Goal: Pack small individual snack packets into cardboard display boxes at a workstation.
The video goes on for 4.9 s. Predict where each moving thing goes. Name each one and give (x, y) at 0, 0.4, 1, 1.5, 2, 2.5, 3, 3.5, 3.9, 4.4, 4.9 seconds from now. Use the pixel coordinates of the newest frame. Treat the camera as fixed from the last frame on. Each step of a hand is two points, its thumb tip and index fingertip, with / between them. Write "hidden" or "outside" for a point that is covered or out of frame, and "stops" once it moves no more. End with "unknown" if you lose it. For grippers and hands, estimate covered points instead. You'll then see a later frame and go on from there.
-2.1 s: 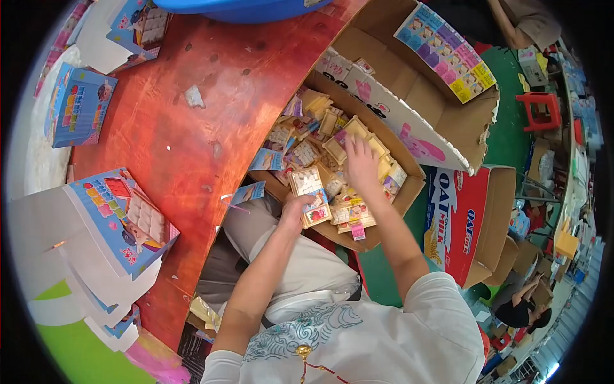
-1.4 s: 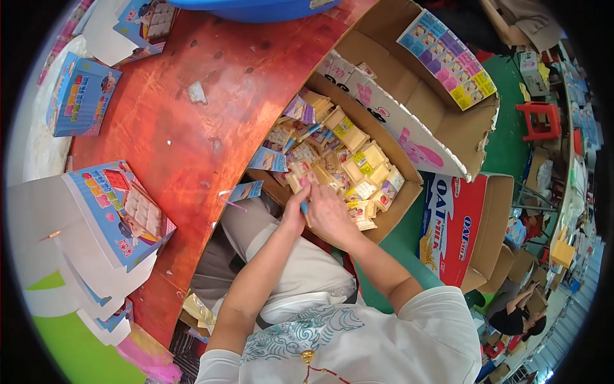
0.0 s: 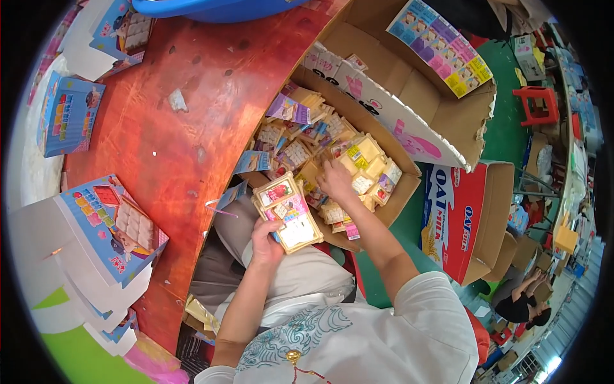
blue cardboard display box with white lid: (110, 230) (110, 230) (110, 230) (110, 230) (110, 230) (112, 240) (108, 247) (112, 262) (139, 224) (141, 217) (141, 218)
stack of yellow snack packets: (287, 213) (293, 227) (284, 272) (268, 296) (258, 297) (101, 282) (63, 240) (109, 225) (130, 222) (130, 223) (120, 231)
left hand: (276, 222)/(279, 201) (277, 237)/(286, 208) (265, 282)/(281, 251) (280, 316)/(228, 290) (241, 322)/(210, 285) (111, 280)/(102, 268) (142, 291)/(132, 283) (117, 299)/(89, 303) (104, 264)/(94, 250) (120, 276)/(114, 252) (124, 277)/(112, 256)
right hand: (315, 181)/(319, 170) (332, 184)/(331, 176) (332, 280)/(324, 282) (288, 305)/(271, 264) (273, 308)/(249, 276) (91, 285)/(87, 261) (59, 251)/(63, 231) (110, 235)/(113, 223) (128, 229)/(129, 220) (121, 220)/(125, 212) (108, 232)/(135, 216)

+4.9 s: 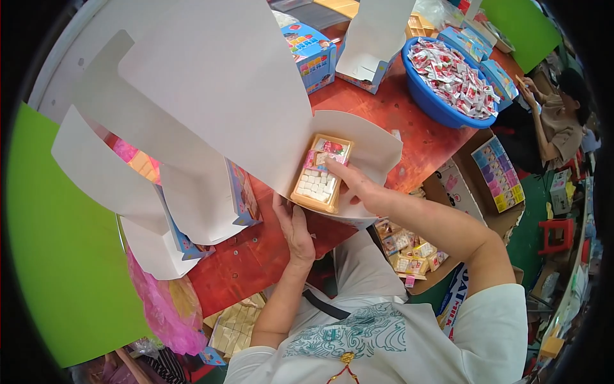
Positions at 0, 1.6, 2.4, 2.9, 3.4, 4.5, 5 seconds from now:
left hand: (296, 204)/(280, 184) (406, 254)/(401, 245) (399, 247)/(397, 240) (403, 242)/(401, 238) (399, 239)/(396, 235) (394, 232)/(401, 229) (397, 240)/(398, 238)
right hand: (330, 164)/(328, 174) (411, 255)/(413, 252) (423, 244)/(422, 239) (406, 243)/(407, 237) (419, 226)/(425, 225) (408, 241)/(412, 229) (429, 233)/(431, 223)

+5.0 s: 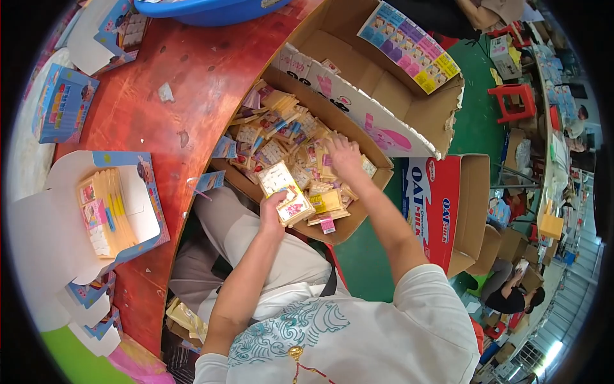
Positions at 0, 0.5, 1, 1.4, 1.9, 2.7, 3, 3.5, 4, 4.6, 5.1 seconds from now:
stack of yellow snack packets: (285, 193) (289, 192) (280, 195) (278, 195) (288, 200) (259, 219) (250, 250) (249, 258) (200, 297) (107, 201) (137, 177)
left hand: (282, 192)/(285, 185) (284, 193)/(292, 184) (262, 199)/(284, 182) (265, 204)/(282, 185) (275, 209)/(289, 188) (253, 242)/(262, 207) (253, 276)/(246, 235) (275, 281)/(262, 256) (181, 319)/(116, 294) (137, 269)/(130, 266) (145, 270)/(140, 268)
right hand: (331, 157)/(327, 143) (345, 168)/(341, 158) (309, 213)/(306, 206) (320, 227)/(314, 220) (357, 190)/(352, 181) (291, 205)/(288, 201) (268, 234)/(256, 227) (265, 280)/(257, 228) (214, 315)/(172, 258) (86, 205)/(97, 181) (125, 199)/(125, 157)

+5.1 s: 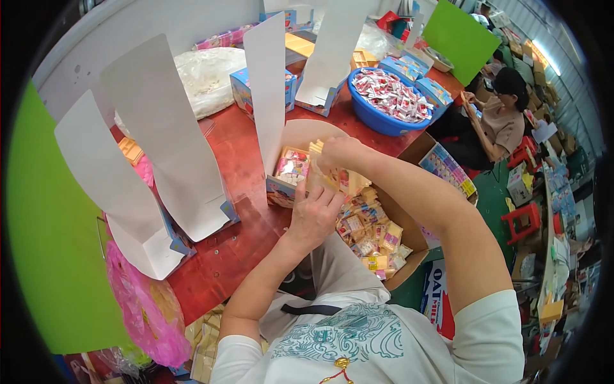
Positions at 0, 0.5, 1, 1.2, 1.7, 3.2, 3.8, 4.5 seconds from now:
stack of yellow snack packets: (338, 168) (331, 165) (323, 163) (320, 160) (318, 164) (326, 173) (323, 178) (322, 180)
left hand: (331, 205)/(337, 199) (336, 203)/(343, 197) (332, 201)/(340, 188) (327, 193)/(331, 180) (315, 179)/(311, 172) (317, 179)/(317, 150) (313, 194)/(318, 163) (321, 201)/(329, 170)
right hand: (327, 172)/(328, 156) (322, 157)/(314, 148) (313, 166)/(314, 165) (314, 171)/(315, 170) (308, 169)/(316, 175) (330, 200)/(327, 204) (340, 202)/(335, 200) (339, 209)/(335, 201)

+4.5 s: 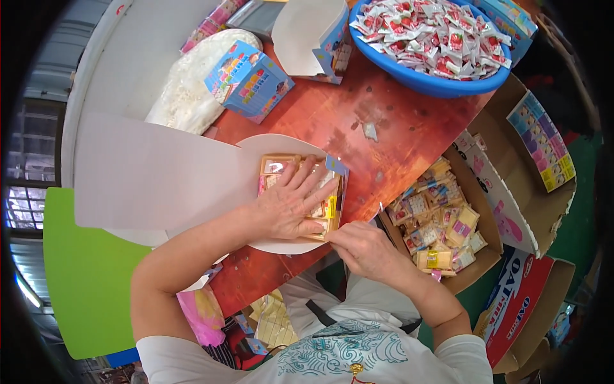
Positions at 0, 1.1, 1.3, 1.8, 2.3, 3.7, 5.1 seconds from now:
stack of yellow snack packets: hidden hidden hidden (420, 247) (414, 223) (389, 275) (378, 262)
left hand: (323, 228)/(335, 180) (282, 215)/(288, 166) (297, 248)/(293, 193) (427, 244)/(428, 245) (414, 223)/(403, 206) (392, 287)/(398, 275) (382, 264)/(388, 254)
right hand: (339, 245)/(332, 237) (444, 257)/(447, 249) (441, 260)/(442, 252) (430, 266)/(434, 263) (442, 275)/(442, 267) (399, 290)/(398, 285) (385, 287)/(389, 276)

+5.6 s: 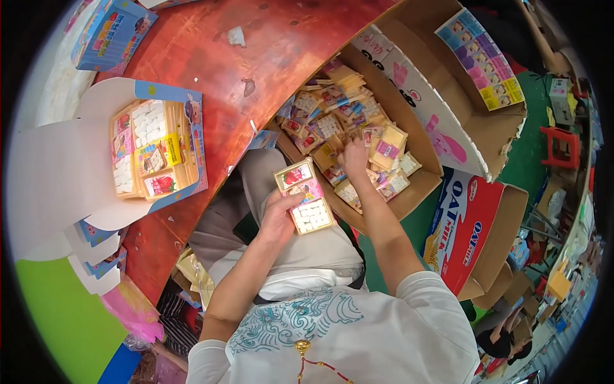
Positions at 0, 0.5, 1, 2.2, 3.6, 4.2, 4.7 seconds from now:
stack of yellow snack packets: (304, 196) (312, 185) (300, 196) (275, 210) (262, 242) (260, 241) (271, 231)
left hand: (301, 194)/(303, 179) (297, 173)/(312, 166) (291, 185)/(289, 158) (257, 190)/(286, 175) (249, 237)/(271, 223) (263, 217)/(274, 225) (252, 206)/(282, 196)
right hand: (343, 151)/(349, 144) (336, 202)/(336, 197) (350, 166)/(355, 154) (348, 175)/(349, 169) (282, 249)/(289, 243) (279, 239)/(295, 232) (304, 241)/(298, 215)

